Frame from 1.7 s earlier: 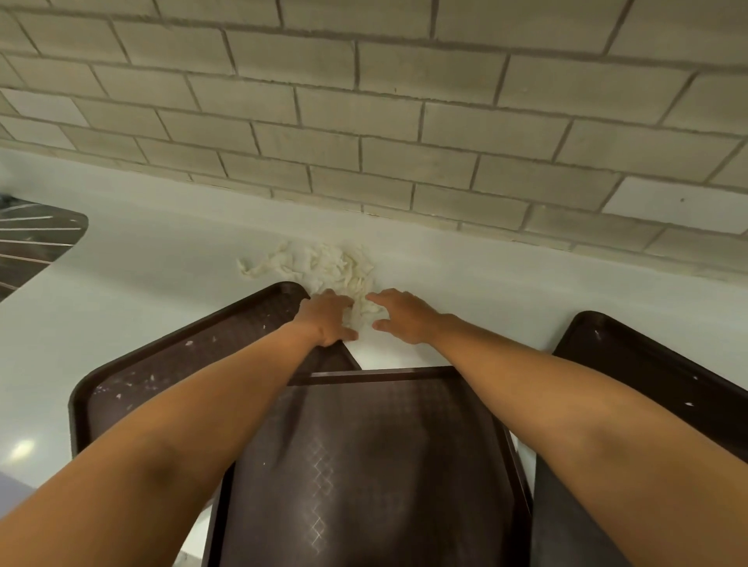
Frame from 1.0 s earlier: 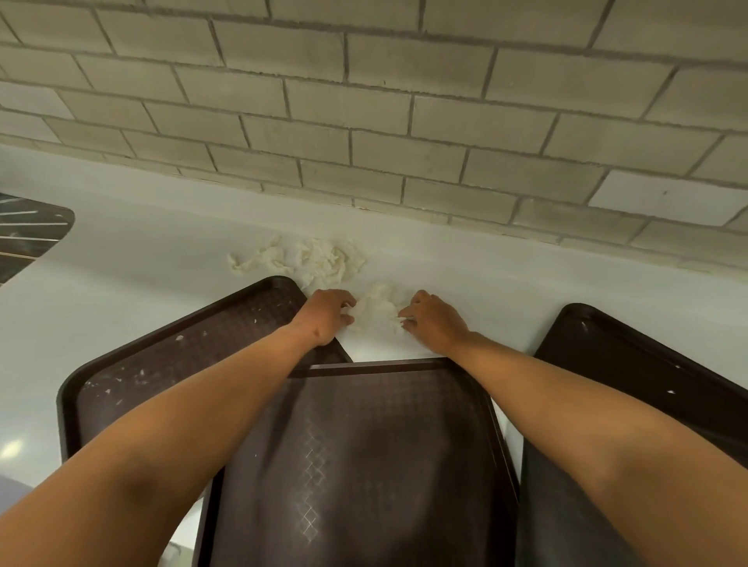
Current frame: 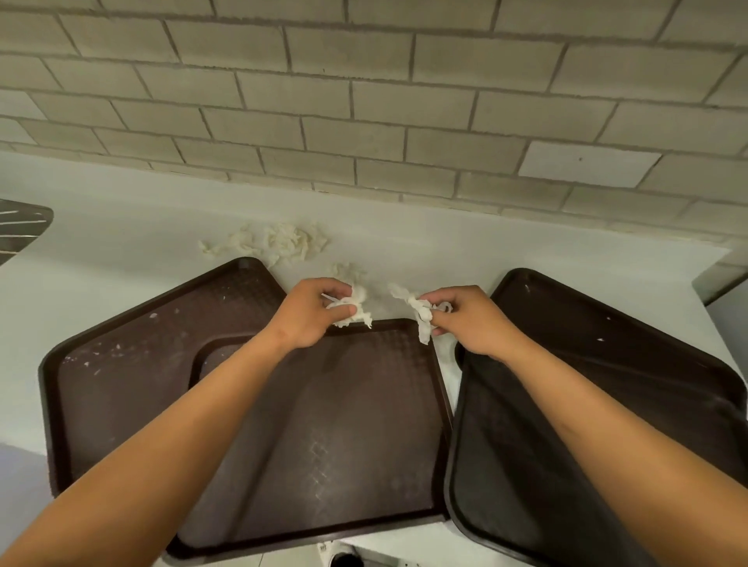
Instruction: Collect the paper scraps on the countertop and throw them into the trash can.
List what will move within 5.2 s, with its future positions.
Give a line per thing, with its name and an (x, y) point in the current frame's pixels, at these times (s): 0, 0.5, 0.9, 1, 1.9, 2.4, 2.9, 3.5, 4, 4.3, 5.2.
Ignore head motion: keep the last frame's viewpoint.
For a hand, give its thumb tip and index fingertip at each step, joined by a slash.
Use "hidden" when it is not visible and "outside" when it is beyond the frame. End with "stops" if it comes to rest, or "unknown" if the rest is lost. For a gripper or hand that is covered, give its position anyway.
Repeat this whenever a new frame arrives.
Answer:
ragged white paper scrap: (353, 306) (391, 358) (396, 395) (404, 405) outside outside outside outside hidden hidden hidden
long white paper scrap: (418, 311) (472, 376) (494, 435) (503, 453) outside outside outside hidden hidden hidden hidden
left hand: (356, 307)/(352, 295) (400, 381)/(395, 362) (397, 427)/(398, 406) (405, 441)/(407, 420) outside outside outside outside outside outside (414, 456)/(415, 429)
right hand: (422, 311)/(412, 304) (480, 386)/(470, 374) (503, 452)/(490, 436) (512, 472)/(499, 458) outside outside outside outside outside outside (511, 441)/(493, 414)

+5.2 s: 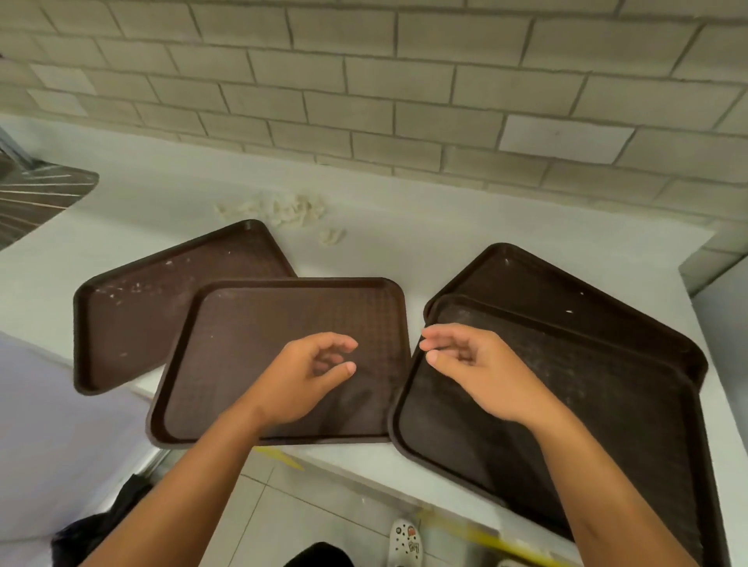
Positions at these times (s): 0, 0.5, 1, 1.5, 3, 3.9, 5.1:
large bunch of white paper scraps: (294, 209) (294, 209) (294, 209) (314, 215) (332, 216) (357, 247) (471, 387)
small white paper wad: (331, 236) (331, 236) (331, 236) hidden (351, 218) (407, 222) (546, 434)
left hand: (352, 366)/(357, 347) (305, 290)/(309, 278) (289, 225)/(290, 199) (304, 227)/(303, 196) (312, 189)/(313, 191) (349, 219)/(331, 230) (475, 374)/(484, 380)
right hand: (431, 356)/(421, 335) (366, 277)/(361, 267) (309, 233)/(313, 222) (322, 248)/(320, 238) (341, 220)/(345, 203) (396, 224)/(395, 212) (539, 441)/(541, 420)

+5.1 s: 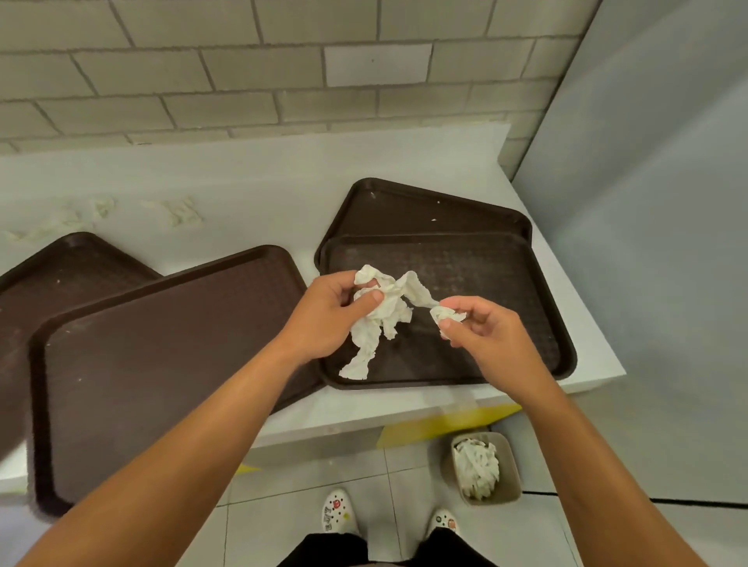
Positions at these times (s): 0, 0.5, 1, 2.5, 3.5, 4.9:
large bunch of white paper scraps: (381, 310) (563, 386) (596, 463) hidden hidden hidden
small white paper wad: (446, 316) (637, 392) (638, 457) hidden hidden hidden
left hand: (378, 291)/(387, 293) (558, 371)/(573, 369) (601, 446)/(589, 446) (520, 455)/(518, 441) (280, 402)/(284, 375) (65, 231)/(52, 212)
right hand: (443, 322)/(439, 306) (628, 398)/(627, 378) (634, 464)/(631, 449) (556, 456)/(546, 436) (332, 399)/(319, 370) (128, 228)/(137, 206)

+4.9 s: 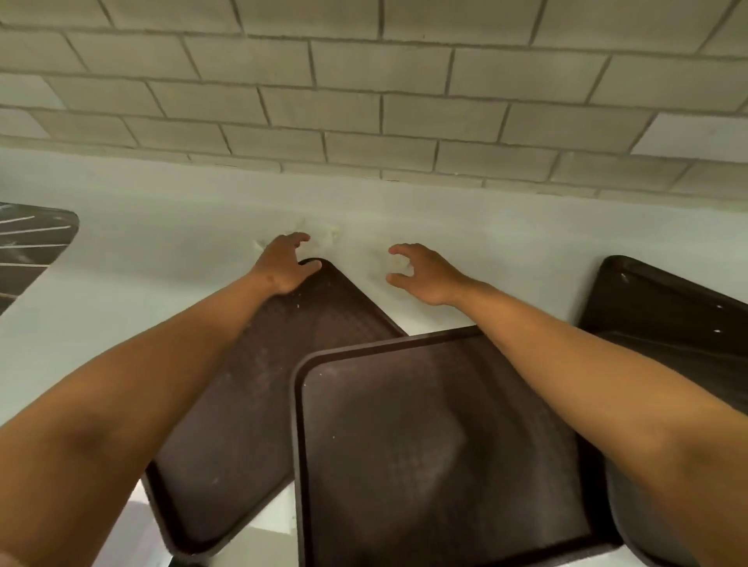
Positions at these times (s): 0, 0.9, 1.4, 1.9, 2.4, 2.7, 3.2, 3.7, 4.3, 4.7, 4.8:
white paper scraps with twisted tail: (306, 236) (325, 240) (332, 237) (345, 233) (334, 240) (321, 233) (293, 244) (300, 256) (405, 313) (574, 430) (633, 473)
crumpled white paper scrap: (395, 257) (390, 258) (394, 281) (382, 241) (355, 249) (362, 254) (373, 264) (383, 273) (477, 316) (645, 444) (701, 485)
left hand: (322, 262)/(308, 239) (316, 252)/(316, 241) (319, 231)/(318, 223) (337, 236)/(339, 222) (336, 237)/(341, 234) (303, 231)/(308, 230) (283, 242)/(287, 240) (292, 255)/(297, 249) (400, 318)/(409, 303) (562, 434)/(588, 425) (618, 475)/(649, 469)
right hand: (388, 276)/(391, 251) (395, 275)/(392, 273) (411, 275)/(406, 272) (391, 236)/(387, 237) (343, 242)/(345, 238) (353, 211)/(347, 206) (366, 251)/(340, 239) (383, 276)/(374, 275) (476, 325)/(466, 307) (674, 473)/(661, 447) (746, 524)/(725, 492)

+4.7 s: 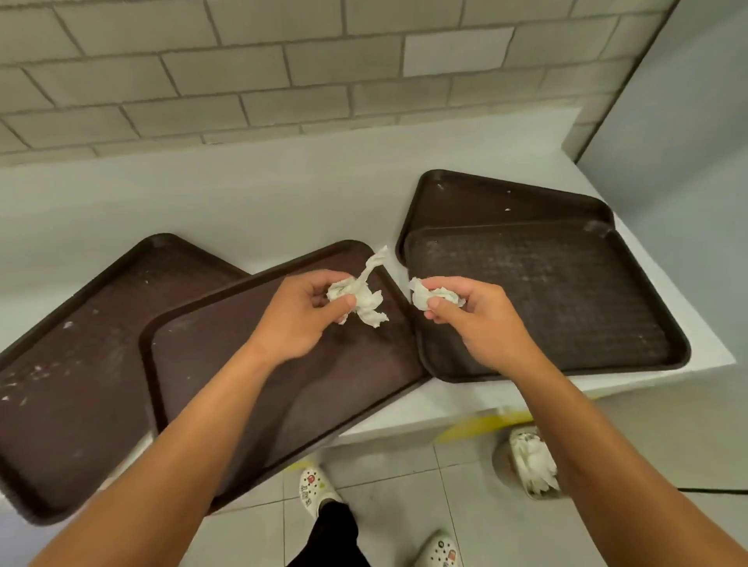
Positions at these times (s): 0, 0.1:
white paper scraps with twisted tail: (360, 295) (402, 310)
crumpled white paper scrap: (432, 296) (477, 314)
left hand: (353, 301)/(362, 285) (393, 315)/(404, 300)
right hand: (432, 301)/(420, 286) (478, 319)/(465, 303)

